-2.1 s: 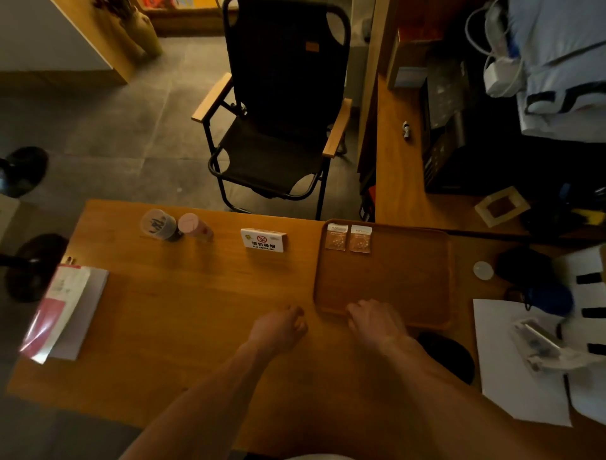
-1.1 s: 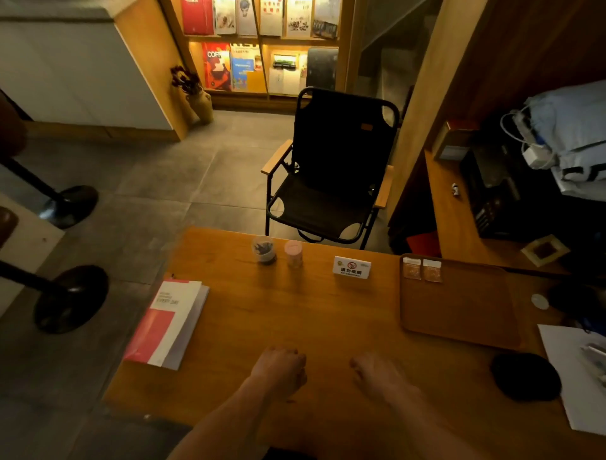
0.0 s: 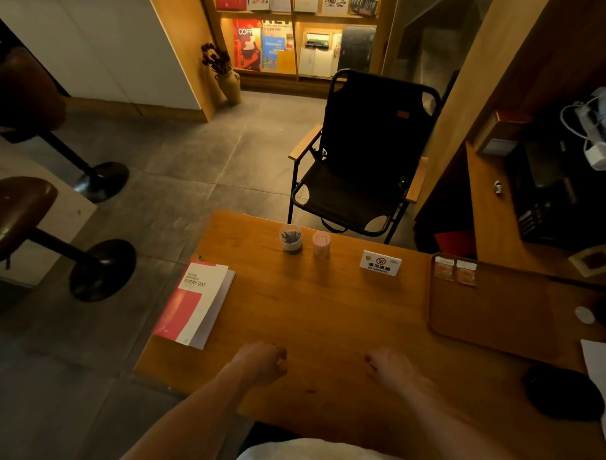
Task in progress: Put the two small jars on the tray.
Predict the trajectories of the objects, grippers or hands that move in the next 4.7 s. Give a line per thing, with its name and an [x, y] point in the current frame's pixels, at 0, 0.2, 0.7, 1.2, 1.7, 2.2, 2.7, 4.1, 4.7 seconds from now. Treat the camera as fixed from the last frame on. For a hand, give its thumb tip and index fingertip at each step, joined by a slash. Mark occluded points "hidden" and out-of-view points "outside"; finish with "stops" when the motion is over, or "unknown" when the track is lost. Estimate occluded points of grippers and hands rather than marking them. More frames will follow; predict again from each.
clear plastic jar with dark contents: [292, 239] [292, 239] [292, 239] [292, 239] [292, 239] [293, 237] [288, 239] [315, 298] [404, 385]
small jar with pink lid: [322, 244] [322, 244] [322, 244] [322, 244] [322, 244] [322, 243] [320, 248] [357, 329] [466, 441]
left hand: [285, 363]/[284, 353] [268, 348]/[268, 339] [243, 307]/[246, 298] [265, 273]/[267, 259] [288, 257]/[281, 231] [296, 249]/[289, 230] [293, 249]/[285, 234] [320, 321]/[319, 295] [409, 420]/[401, 368]
right hand: [366, 362]/[366, 359] [342, 351]/[343, 349] [297, 317]/[303, 310] [306, 281]/[322, 271] [310, 260]/[337, 246] [312, 251]/[330, 240] [312, 256]/[328, 245] [339, 335]/[367, 323] [438, 441]/[469, 423]

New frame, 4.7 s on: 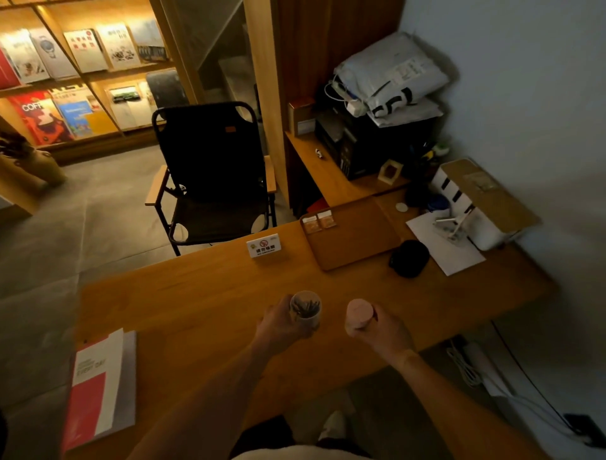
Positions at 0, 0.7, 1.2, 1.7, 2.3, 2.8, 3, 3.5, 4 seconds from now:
clear plastic jar with dark contents: [306, 308] [315, 279] [311, 266] [333, 243] [351, 227] [349, 216] [350, 213] [348, 208] [349, 207]
small jar with pink lid: [359, 316] [363, 290] [355, 263] [375, 232] [386, 216] [375, 207] [372, 206] [368, 201] [367, 201]
left hand: [319, 328]/[303, 301] [322, 296]/[311, 272] [320, 280]/[306, 261] [346, 254]/[327, 241] [364, 235]/[343, 226] [356, 224]/[338, 211] [356, 220]/[338, 208] [354, 217]/[339, 204] [355, 214]/[338, 204]
right hand: [346, 329]/[361, 306] [353, 303]/[366, 282] [345, 276]/[356, 261] [369, 245]/[371, 231] [378, 226]/[380, 217] [368, 218]/[372, 208] [365, 217]/[371, 206] [360, 211]/[367, 201] [359, 211]/[367, 201]

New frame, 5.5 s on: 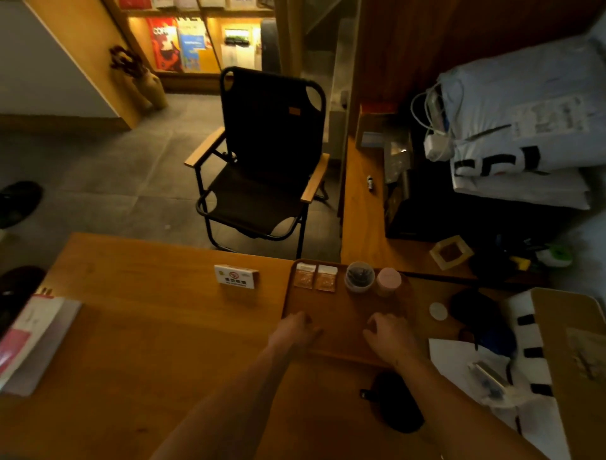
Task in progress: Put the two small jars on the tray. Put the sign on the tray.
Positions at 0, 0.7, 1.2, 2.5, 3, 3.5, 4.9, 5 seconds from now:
white no-smoking sign: [236, 277] [236, 277] [236, 277] [235, 278] [234, 279] [252, 298] [308, 312] [308, 314]
left hand: [319, 327]/[312, 324] [196, 372]/[201, 357] [160, 363]/[172, 344] [222, 284]/[225, 266] [221, 286]/[222, 271] [237, 306]/[240, 290] [292, 316]/[295, 297] [291, 317]/[294, 299]
right hand: [362, 329]/[366, 323] [272, 382]/[276, 368] [224, 387]/[236, 373] [204, 392]/[228, 338] [228, 385]/[247, 354] [252, 387]/[268, 361] [270, 391]/[287, 365] [270, 392]/[287, 364]

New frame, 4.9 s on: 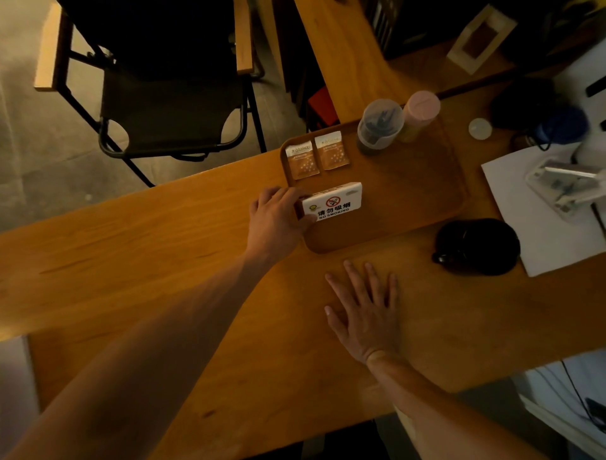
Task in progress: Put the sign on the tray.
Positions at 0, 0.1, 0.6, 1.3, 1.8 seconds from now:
white no-smoking sign: [332, 202] [333, 204] [334, 203] [336, 220] [337, 222]
left hand: [313, 216]/[306, 193] [313, 218]/[306, 194] [320, 209]/[313, 189] [320, 222]/[317, 212] [322, 227]/[317, 211]

